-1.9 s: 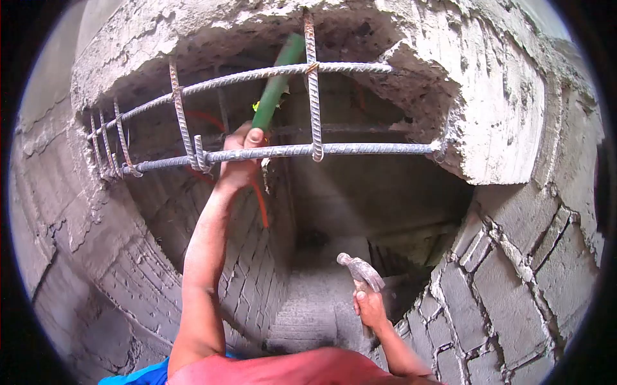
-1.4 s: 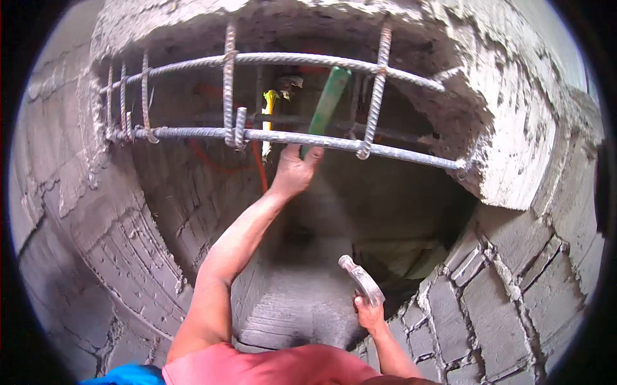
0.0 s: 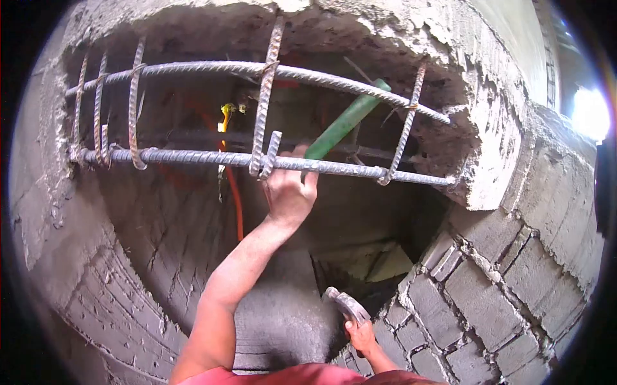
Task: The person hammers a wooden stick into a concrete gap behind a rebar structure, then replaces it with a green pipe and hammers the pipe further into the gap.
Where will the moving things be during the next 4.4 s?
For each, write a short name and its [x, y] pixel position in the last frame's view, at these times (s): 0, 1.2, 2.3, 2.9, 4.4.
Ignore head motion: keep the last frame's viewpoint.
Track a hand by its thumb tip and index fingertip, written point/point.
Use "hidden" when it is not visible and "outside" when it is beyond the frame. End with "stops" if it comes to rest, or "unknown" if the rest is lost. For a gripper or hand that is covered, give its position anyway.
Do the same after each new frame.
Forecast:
green pipe-handled chisel: [341, 126] [343, 237] [474, 104] [432, 84] [428, 73]
claw hammer with wooden handle: [352, 318] [376, 311] [434, 248] [440, 235] [419, 193]
left hand: [317, 161]/[307, 148] [340, 262]/[322, 259] [458, 76]/[416, 55] [444, 60]/[401, 49] [461, 55]/[435, 55]
right hand: [346, 320]/[347, 319] [378, 318]/[362, 317] [433, 268]/[403, 243] [468, 249]/[440, 212] [447, 183]/[413, 186]

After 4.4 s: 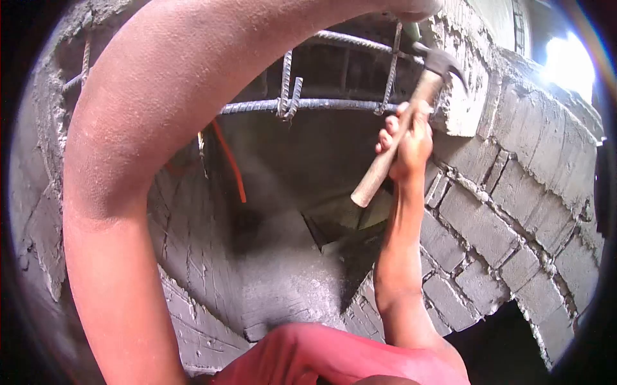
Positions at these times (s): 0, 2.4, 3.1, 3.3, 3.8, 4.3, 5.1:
green pipe-handled chisel: [411, 29] hidden [467, 58] [447, 49] [439, 38] [425, 33] [405, 27]
claw hammer with wooden handle: [410, 116] hidden [442, 145] [445, 154] [455, 158] [446, 141] [418, 110]

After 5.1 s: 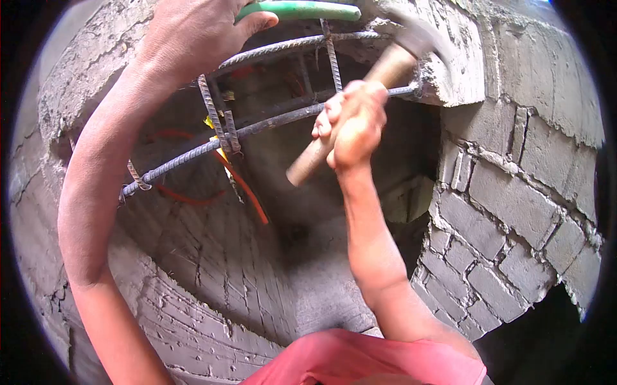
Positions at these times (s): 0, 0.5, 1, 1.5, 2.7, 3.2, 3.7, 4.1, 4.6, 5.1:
green pipe-handled chisel: [294, 11] outside [304, 12] hidden [362, 188] [428, 105] [396, 76] [379, 65] [355, 53] [331, 42]
claw hammer with wooden handle: [364, 94] [439, 145] [380, 106] [371, 94] [419, 221] [479, 215] [519, 300] [500, 333] [509, 333] [520, 298]
left hand: [272, 14]/[243, 1] outside [282, 19]/[261, 2] [328, 10]/outside [347, 213]/[332, 204] [425, 146]/[415, 142] [406, 114]/[395, 117] [360, 126]/[357, 123] [346, 187]/[342, 168] [373, 71]/[346, 79]
right hand: [394, 93]/[354, 93] [467, 167]/[421, 124] [398, 102]/[358, 103] [398, 78]/[362, 92] [423, 224]/[401, 224] [475, 226]/[463, 213] [504, 315]/[508, 275] [499, 329]/[495, 324] [512, 319]/[509, 323] [510, 295]/[509, 303]

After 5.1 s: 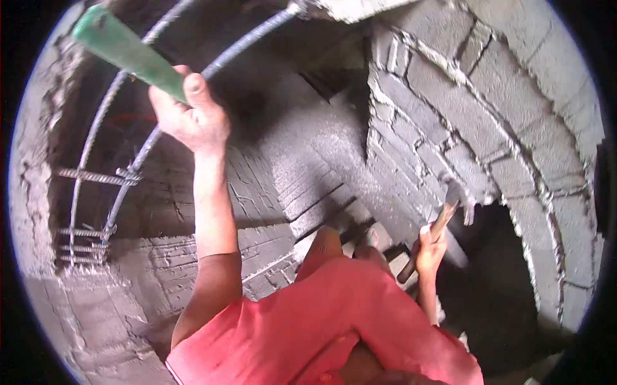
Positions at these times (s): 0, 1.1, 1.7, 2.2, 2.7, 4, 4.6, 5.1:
green pipe-handled chisel: [140, 60] [267, 43] outside outside outside [214, 10] [197, 12] [259, 36]
claw hammer with wooden handle: [437, 229] [437, 152] hidden hidden hidden [414, 37] [494, 47] [470, 43]
left hand: [197, 73]/[185, 68] [285, 91]/[268, 92] [309, 37]/[318, 64] [258, 42]/[299, 74] [220, 47]/[286, 79] [234, 57]/[263, 93] [225, 54]/[260, 94] [263, 82]/[258, 88]
right hand: [425, 225]/[427, 227] [428, 164]/[422, 153] unknown

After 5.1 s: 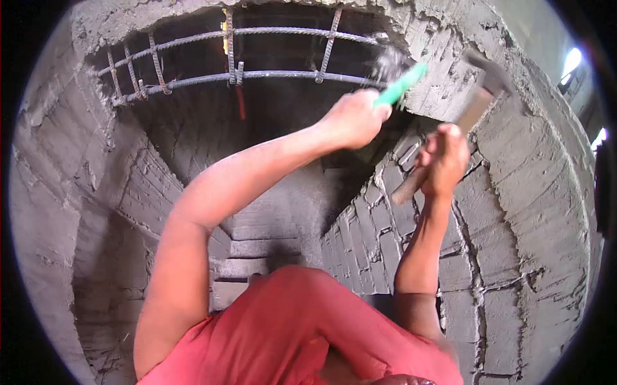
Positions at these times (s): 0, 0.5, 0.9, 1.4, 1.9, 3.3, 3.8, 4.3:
green pipe-handled chisel: [397, 89] [399, 70] [400, 66] [398, 67] [393, 66] [391, 62] [373, 74] [388, 61]
claw hammer with wooden handle: [459, 130] [506, 226] [425, 120] [421, 120] [416, 118] [415, 120] [392, 112] [429, 140]
left hand: [387, 103]/[376, 104] [389, 88]/[370, 95] [387, 84]/[368, 94] [390, 83]/[367, 95] [384, 82]/[361, 91] [384, 80]/[362, 91] [367, 80]/[347, 90] [374, 75]/[362, 96]
right hand: [453, 124]/[442, 127] [521, 244]/[521, 212] [423, 121]/[418, 126] [422, 116]/[412, 125] [419, 115]/[415, 122] [395, 118]/[397, 123] [385, 118]/[385, 124] [415, 126]/[416, 127]

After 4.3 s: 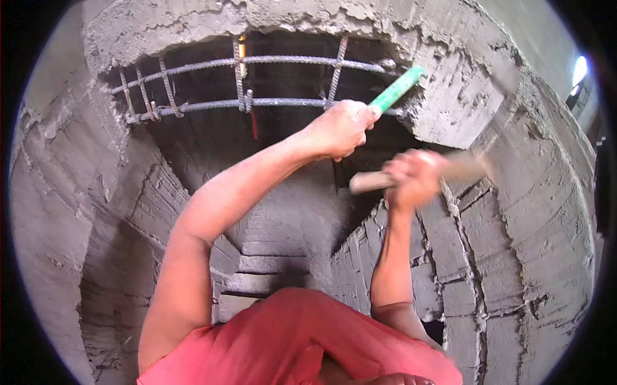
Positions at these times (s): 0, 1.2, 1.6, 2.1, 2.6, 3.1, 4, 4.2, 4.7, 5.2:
green pipe-handled chisel: [393, 92] [420, 135] [408, 68] [405, 112] [405, 112] [395, 103] [373, 100] [379, 110] [375, 79] [380, 93]
claw hammer with wooden handle: [434, 173] [469, 250] [497, 188] [479, 188] [461, 231] [499, 263] [430, 223] [400, 214] [423, 218] [428, 234]
left hand: [379, 108]/[367, 129] [403, 148]/[393, 137] [409, 66]/[410, 94] [390, 123]/[392, 141] [399, 132]/[386, 138] [386, 117]/[374, 133] [365, 126]/[358, 130] [356, 125]/[355, 132] [371, 97]/[366, 110] [373, 112]/[377, 126]
right hand: [420, 159]/[422, 160] [444, 237]/[448, 232] [489, 178]/[486, 162] [467, 174]/[456, 173] [472, 238]/[451, 219] [498, 314]/[513, 256] [418, 231]/[409, 215] [392, 218]/[391, 212] [415, 256]/[416, 193] [416, 294]/[425, 204]

